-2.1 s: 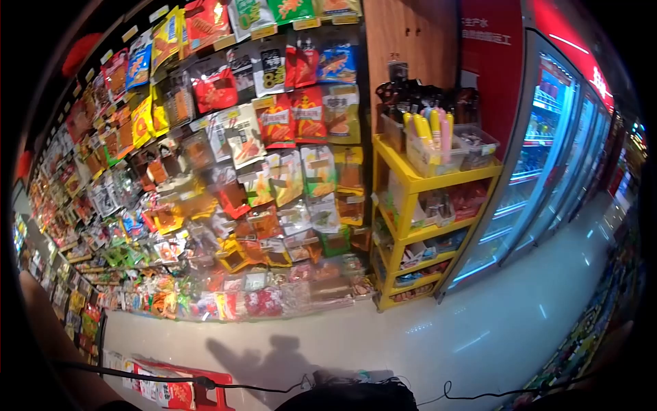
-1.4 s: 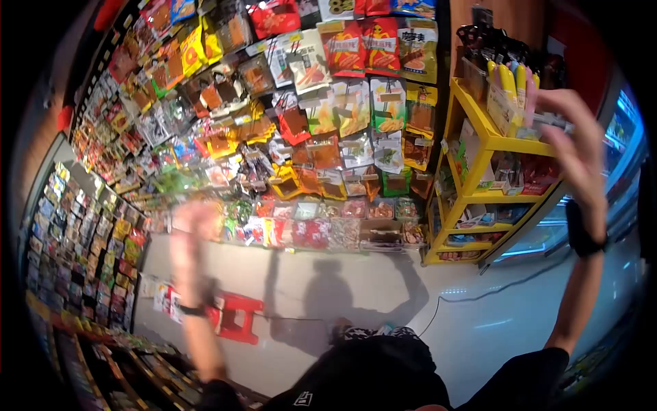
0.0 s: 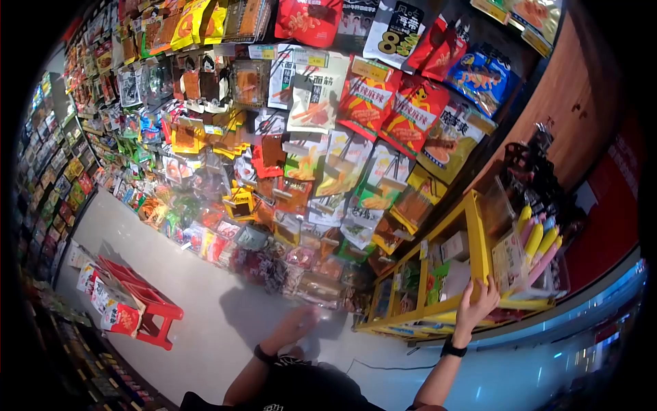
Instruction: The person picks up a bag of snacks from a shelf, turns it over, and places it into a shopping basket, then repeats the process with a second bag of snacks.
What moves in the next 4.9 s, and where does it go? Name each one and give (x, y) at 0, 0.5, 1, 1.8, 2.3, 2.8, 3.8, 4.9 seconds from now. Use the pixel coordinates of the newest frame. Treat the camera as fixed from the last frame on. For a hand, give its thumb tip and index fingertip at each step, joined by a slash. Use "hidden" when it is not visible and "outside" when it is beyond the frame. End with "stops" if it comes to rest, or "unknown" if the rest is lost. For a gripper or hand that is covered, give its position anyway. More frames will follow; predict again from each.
red and white konjac snack bag: (439, 45) (439, 45) (439, 45) (441, 41) (452, 47) (464, 49) (402, 98) (335, 225)
left hand: (315, 319)/(315, 308) (341, 260)/(344, 254) (407, 150)/(412, 139) (452, 77)/(442, 67) (450, 62)/(437, 52) (443, 51)/(441, 47) (386, 145)/(379, 124) (332, 283)/(326, 275)
right hand: (474, 281)/(480, 278) (483, 280)/(485, 279) (484, 280)/(485, 280) (481, 149)/(477, 145) (462, 97)/(457, 92) (478, 90)/(468, 82) (419, 145)/(416, 145) (351, 273)/(343, 251)

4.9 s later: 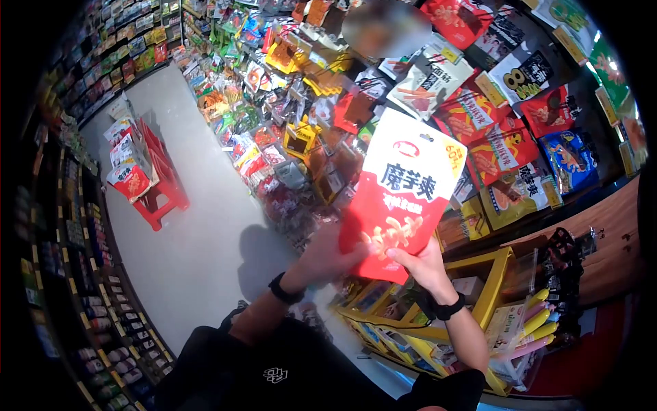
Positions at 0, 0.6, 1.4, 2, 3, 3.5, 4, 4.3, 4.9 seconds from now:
red and white konjac snack bag: (402, 195) (371, 226) (378, 219) (378, 229) (379, 226) (379, 225) (381, 228) (375, 229) (389, 231)
left hand: (369, 245)/(366, 235) (336, 259)/(340, 245) (346, 255)/(359, 232) (343, 263)/(347, 235) (340, 255)/(350, 234) (347, 256)/(351, 234) (350, 261)/(351, 230) (340, 246)/(353, 246) (358, 254)/(365, 249)
right hand: (389, 247)/(393, 224) (386, 262)/(384, 243) (387, 257)/(389, 237) (407, 244)/(395, 235) (403, 253)/(397, 236) (401, 255)/(395, 237) (406, 248)/(391, 242) (403, 251)/(388, 255) (391, 259)/(389, 262)

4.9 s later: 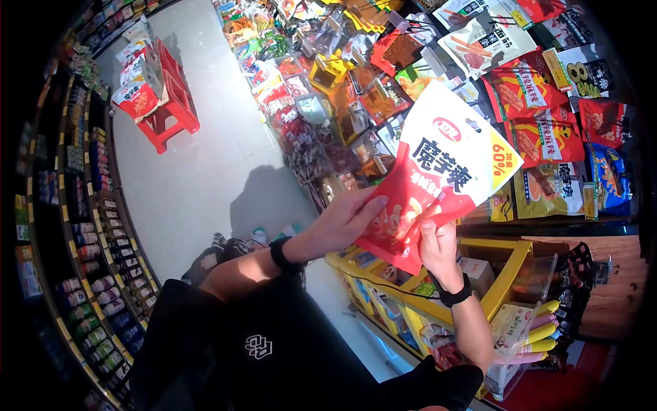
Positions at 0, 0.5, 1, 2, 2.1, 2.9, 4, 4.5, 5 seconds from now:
red and white konjac snack bag: (432, 177) (423, 166) (428, 166) (427, 164) (425, 162) (443, 194) (406, 134) (419, 141) (411, 143)
left hand: (383, 198)/(392, 195) (369, 173)/(382, 186) (379, 220)/(380, 203) (373, 212)/(375, 212) (372, 209)/(375, 210) (401, 281)/(411, 208) (352, 182)/(343, 156) (355, 201)/(348, 171) (352, 187)/(343, 157)
right hand: (421, 215)/(416, 219) (439, 209)/(419, 210) (432, 218)/(418, 201) (405, 218)/(407, 200) (405, 217)/(408, 198) (421, 238)/(404, 201) (413, 214)/(409, 210) (410, 213)/(404, 202) (412, 223)/(405, 211)

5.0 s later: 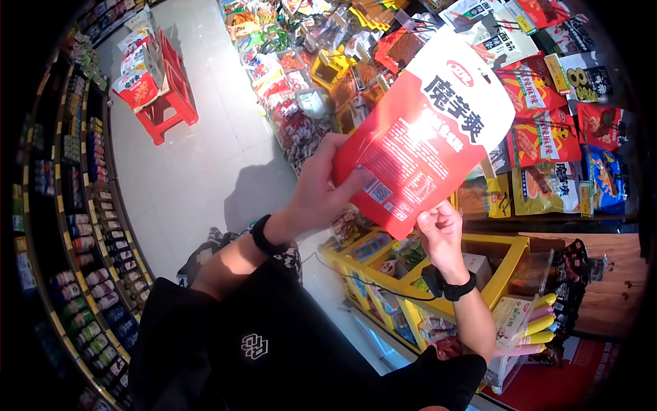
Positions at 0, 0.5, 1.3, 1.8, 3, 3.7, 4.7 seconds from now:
red and white konjac snack bag: (424, 134) (421, 164) (405, 131) (411, 125) (417, 144) (412, 175) (409, 147)
left hand: (367, 173)/(359, 144) (377, 185)/(373, 147) (360, 171)/(351, 128) (357, 173)/(351, 132) (363, 176)/(368, 163) (390, 215)/(378, 164) (383, 223)/(356, 157)
right hand: (422, 211)/(415, 200) (432, 220)/(419, 197) (421, 201)/(420, 200) (424, 201)/(425, 202) (422, 217)/(406, 203) (420, 223)/(408, 212) (432, 238)/(409, 199)

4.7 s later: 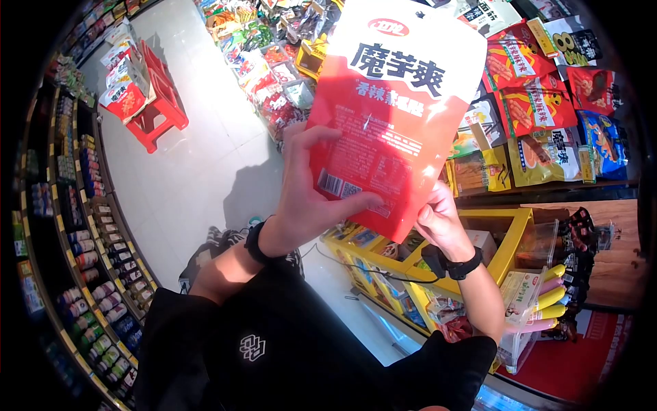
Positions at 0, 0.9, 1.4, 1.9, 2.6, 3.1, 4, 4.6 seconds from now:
red and white konjac snack bag: (390, 115) (382, 116) (384, 111) (388, 109) (398, 114) (396, 116) (391, 110) (410, 139)
left hand: (371, 197)/(334, 131) (362, 188)/(332, 122) (370, 187)/(338, 118) unknown
right hand: (425, 209)/(397, 171) (413, 200)/(389, 175) (423, 193)/(394, 174) (426, 190)/(398, 174) (400, 197)/(388, 181) (400, 203)/(382, 189) (416, 176)/(417, 142) (424, 197)/(426, 188)

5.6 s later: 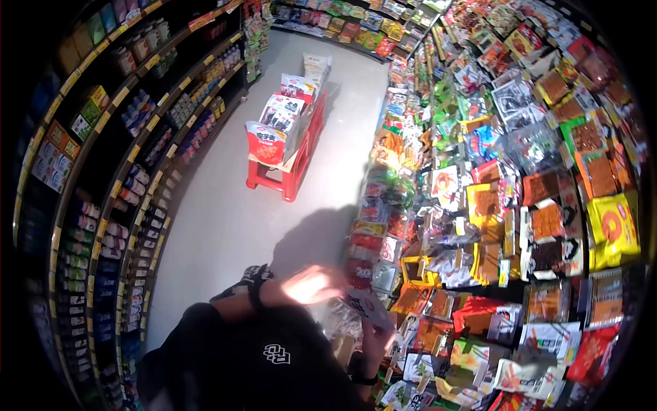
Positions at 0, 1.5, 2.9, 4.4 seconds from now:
red and white konjac snack bag: (368, 307) (352, 110) (342, 85) (337, 63)
left hand: (340, 290)/(344, 287) (342, 106)/(344, 103) (344, 89)/(323, 83) (351, 75)/(334, 78)
right hand: (364, 316)/(374, 311) (358, 116)/(353, 112) (352, 81)/(353, 82) (339, 59)/(338, 63)

